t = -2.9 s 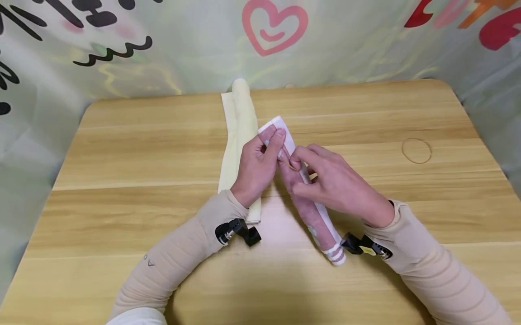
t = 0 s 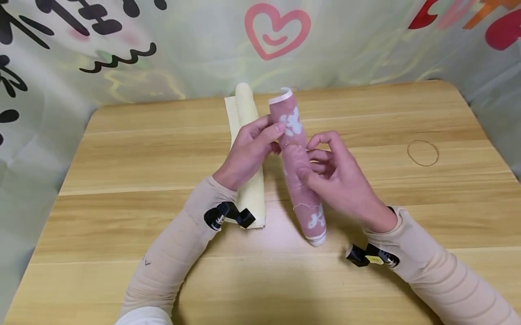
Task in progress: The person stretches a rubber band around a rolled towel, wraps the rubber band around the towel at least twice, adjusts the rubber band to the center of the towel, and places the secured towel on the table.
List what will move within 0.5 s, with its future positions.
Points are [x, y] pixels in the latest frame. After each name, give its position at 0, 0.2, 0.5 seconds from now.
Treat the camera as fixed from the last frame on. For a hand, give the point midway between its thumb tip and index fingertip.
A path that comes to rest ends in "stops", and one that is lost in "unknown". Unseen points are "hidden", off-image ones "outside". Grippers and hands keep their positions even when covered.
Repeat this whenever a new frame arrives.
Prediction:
rolled pink patterned towel: [298, 169] [295, 178] [299, 182]
left hand: [291, 124] [297, 134] [302, 136]

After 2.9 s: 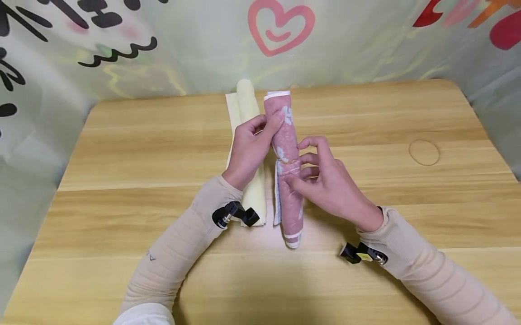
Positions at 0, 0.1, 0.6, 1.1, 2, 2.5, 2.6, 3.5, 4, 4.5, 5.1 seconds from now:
rolled pink patterned towel: [288, 169] [291, 169] [307, 159] [315, 147] [322, 145] stops
rolled pale yellow towel: [244, 117] [244, 117] [244, 117] [244, 117] [244, 117] [244, 117] [244, 117] [233, 173] [224, 180] [239, 187] [271, 210]
thin tan rubber band: [288, 164] [290, 163] [303, 149] [307, 137] [314, 133] stops
left hand: [287, 117] [289, 118] [300, 118] [305, 109] [313, 115] [296, 109] [287, 111] [242, 127] [236, 131] [247, 140] [267, 129]
right hand: [299, 165] [301, 163] [311, 145] [316, 129] [319, 128] [326, 125] [325, 124] [260, 148] [247, 146] [250, 139] [267, 141]

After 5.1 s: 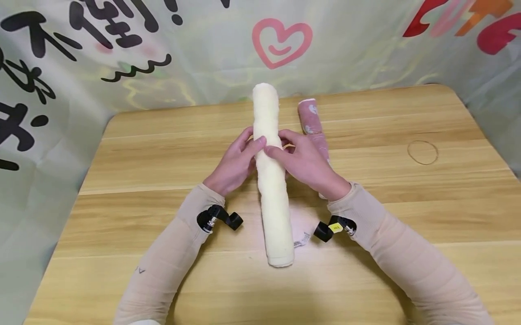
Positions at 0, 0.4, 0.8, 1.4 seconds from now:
rolled pale yellow towel: [271, 173] [298, 164] [319, 161] [301, 159]
left hand: [271, 133] [284, 134] [299, 145] [291, 133]
right hand: [271, 144] [287, 147] [295, 156] [299, 155]

